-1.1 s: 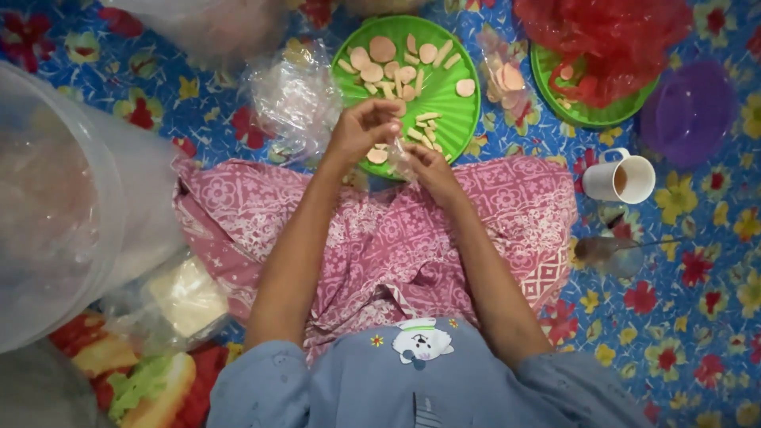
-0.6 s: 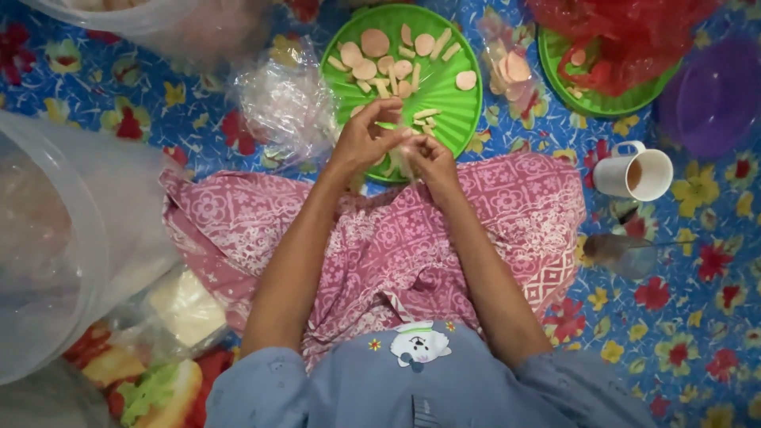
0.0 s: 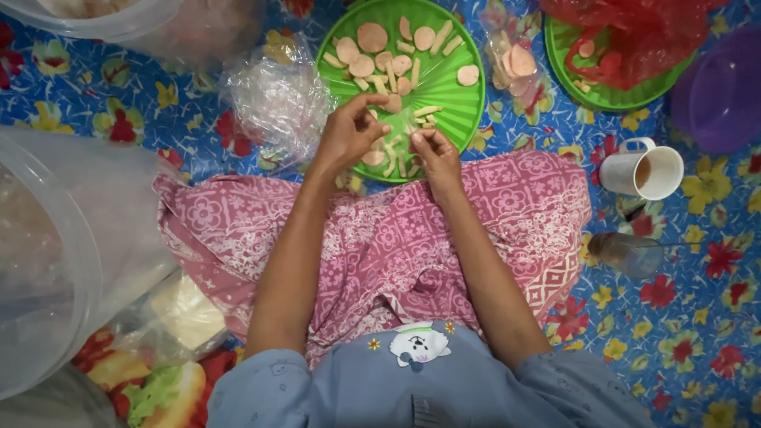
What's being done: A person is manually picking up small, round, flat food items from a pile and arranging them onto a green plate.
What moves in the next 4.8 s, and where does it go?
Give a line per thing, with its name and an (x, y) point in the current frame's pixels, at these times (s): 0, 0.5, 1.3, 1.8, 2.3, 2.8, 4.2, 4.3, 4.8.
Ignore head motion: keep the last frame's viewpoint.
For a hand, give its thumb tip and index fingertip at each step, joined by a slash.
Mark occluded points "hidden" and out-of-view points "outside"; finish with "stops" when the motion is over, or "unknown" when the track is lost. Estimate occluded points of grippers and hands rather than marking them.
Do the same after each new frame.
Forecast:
small clear plastic pouch: (400, 131) (399, 123) (397, 166) (400, 160) (405, 148) (400, 135) (352, 104) (343, 103) (358, 120)
left hand: (384, 130)/(388, 101) (361, 105)/(358, 81) (395, 164)/(391, 161) (394, 158)/(388, 155) (404, 151)/(394, 151) (389, 131)/(398, 123) (342, 106)/(339, 94) (333, 105)/(328, 96) (349, 122)/(346, 109)
right hand: (414, 137)/(415, 136) (410, 141)/(413, 134) (394, 164)/(398, 157) (407, 149)/(414, 150) (410, 146)/(417, 142) (407, 145)/(404, 137) (418, 125)/(411, 112) (412, 133)/(410, 121) (389, 144)/(387, 133)

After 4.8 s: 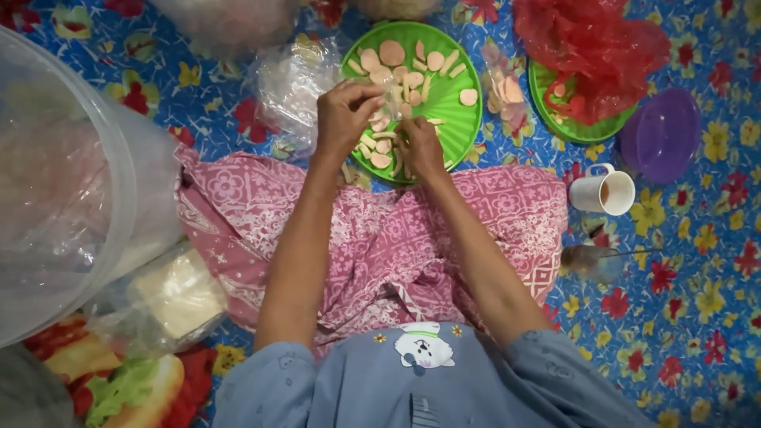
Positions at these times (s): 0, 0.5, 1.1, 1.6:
small clear plastic pouch: (390, 101) (399, 117) (409, 143) (415, 141)
left hand: (381, 103)/(382, 90) (393, 120)/(395, 110) (408, 133)/(414, 120) (412, 133)/(418, 120)
right hand: (399, 140)/(398, 129) (420, 144)/(424, 133) (411, 141)/(415, 131) (420, 136)/(424, 130)

